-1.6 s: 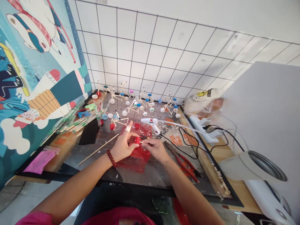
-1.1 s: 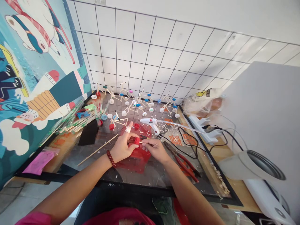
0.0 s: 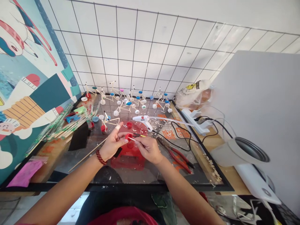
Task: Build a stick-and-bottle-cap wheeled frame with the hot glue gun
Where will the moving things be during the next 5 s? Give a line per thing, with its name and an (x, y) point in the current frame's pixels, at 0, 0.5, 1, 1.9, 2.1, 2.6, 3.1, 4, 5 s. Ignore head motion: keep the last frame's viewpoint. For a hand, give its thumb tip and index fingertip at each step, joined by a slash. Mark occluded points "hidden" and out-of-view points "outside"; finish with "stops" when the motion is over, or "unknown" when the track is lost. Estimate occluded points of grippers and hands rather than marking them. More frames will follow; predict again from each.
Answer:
left hand: (129, 139)/(122, 123) (128, 139)/(123, 123) (129, 143)/(122, 122) (130, 144)/(123, 123) (130, 144)/(123, 123) (133, 144)/(127, 127) (132, 145)/(126, 125) (132, 147)/(129, 128) (130, 142)/(127, 126)
right hand: (136, 142)/(131, 140) (137, 143)/(131, 139) (134, 141)/(132, 144) (133, 141)/(131, 143) (133, 143)/(131, 144) (134, 143)/(132, 146) (134, 142)/(133, 144) (132, 143)/(133, 147) (135, 141)/(134, 138)

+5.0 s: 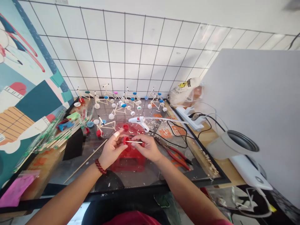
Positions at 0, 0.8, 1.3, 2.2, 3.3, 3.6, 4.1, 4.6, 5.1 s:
red bottle cap with wooden stick axle: (127, 141) (127, 144) (123, 144) (113, 144) (105, 150) (105, 150) (105, 150) (105, 150) hidden
red bottle cap: hidden hidden (128, 150) (128, 150) (128, 150) (129, 150) (128, 144) (127, 143) (120, 141)
left hand: (127, 145)/(124, 129) (128, 148)/(124, 130) (122, 147)/(120, 129) (117, 147)/(117, 135) (96, 142)/(81, 129) (103, 147)/(94, 135) (128, 142)/(128, 134) (132, 146)/(130, 137) (117, 140)/(120, 131)
right hand: (132, 144)/(131, 141) (131, 144)/(129, 146) (145, 132)/(142, 129) (132, 148)/(133, 145) (133, 145)/(129, 142) (130, 153)/(127, 147) (130, 147)/(127, 139) (132, 147)/(127, 142) (141, 127)/(143, 123)

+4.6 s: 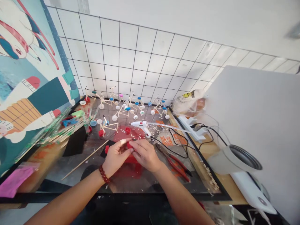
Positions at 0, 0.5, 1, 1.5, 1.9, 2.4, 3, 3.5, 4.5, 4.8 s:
red bottle cap: (129, 145) (124, 142) (123, 140) (125, 138) (125, 140) (124, 141) (124, 141) (125, 143) (125, 143) (123, 139)
white hot glue gun: (142, 126) (142, 125) (157, 128) (148, 137) (144, 140) (143, 141) (143, 141) (143, 142) (142, 143) (151, 137)
left hand: (134, 149)/(132, 140) (121, 141)/(124, 133) (125, 144)/(117, 125) (124, 139)/(122, 121) (124, 142)/(122, 123) (123, 142)/(123, 124) (123, 142)/(124, 124) (123, 143)/(127, 128) (123, 142)/(126, 128) (123, 139)/(121, 125)
right hand: (134, 150)/(129, 144) (143, 131)/(145, 128) (155, 132)/(155, 128) (151, 142)/(146, 139) (146, 146)/(144, 147) (146, 147)/(143, 145) (146, 147)/(143, 145) (146, 146)/(144, 145) (146, 147)/(143, 143) (151, 143)/(148, 140)

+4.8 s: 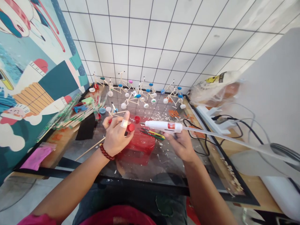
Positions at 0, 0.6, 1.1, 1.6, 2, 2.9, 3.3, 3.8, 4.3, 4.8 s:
red bottle cap: (131, 127) (134, 128) (125, 134) (121, 173) stops
white hot glue gun: (165, 126) (164, 124) (163, 122) (160, 124) (161, 122) stops
left hand: (131, 128)/(130, 111) (133, 130)/(132, 112) (125, 135)/(130, 127) (111, 130)/(117, 130) (102, 137)/(102, 129) (108, 139)/(109, 141) (110, 137)/(119, 140) (102, 137)/(123, 143) (121, 165)/(125, 147) (95, 157)/(93, 145)
right hand: (164, 134)/(159, 130) (163, 131)/(161, 131) (163, 130)/(160, 127) (160, 129)/(160, 129) (161, 128)/(160, 125) (172, 142)/(177, 146) (132, 146)/(128, 143) (120, 152)/(119, 142) (129, 148)/(125, 148) (139, 145)/(140, 152)

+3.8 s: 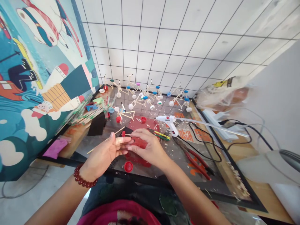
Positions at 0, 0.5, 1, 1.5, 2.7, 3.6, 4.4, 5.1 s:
red bottle cap: (128, 166) (128, 166) (128, 166) (128, 166) (128, 166) (146, 140) (138, 133) (142, 141)
left hand: (114, 132)/(131, 139) (129, 158)/(134, 143) (107, 150)/(105, 139) (103, 155)/(103, 144) (106, 156)/(105, 143) (107, 149)/(109, 138) (136, 129)/(132, 122) (140, 136)/(138, 126)
right hand: (129, 146)/(129, 138) (137, 144)/(134, 143) (146, 142)/(147, 149) (131, 166)/(127, 155) (135, 173)/(121, 159) (146, 139)/(143, 127) (151, 136)/(158, 121) (152, 136)/(151, 135)

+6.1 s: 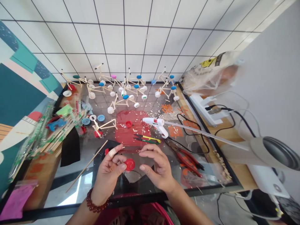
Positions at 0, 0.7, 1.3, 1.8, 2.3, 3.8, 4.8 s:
left hand: (125, 162)/(121, 146) (124, 162)/(119, 145) (122, 160)/(120, 144) (129, 169)/(122, 147) (132, 170)/(125, 149) (130, 175)/(120, 153) (131, 169)/(129, 160)
right hand: (141, 167)/(139, 156) (138, 165)/(135, 162) (145, 168)/(143, 173) (134, 168)/(136, 168) (145, 163)/(142, 166) (139, 166)/(145, 168) (138, 162)/(135, 167)

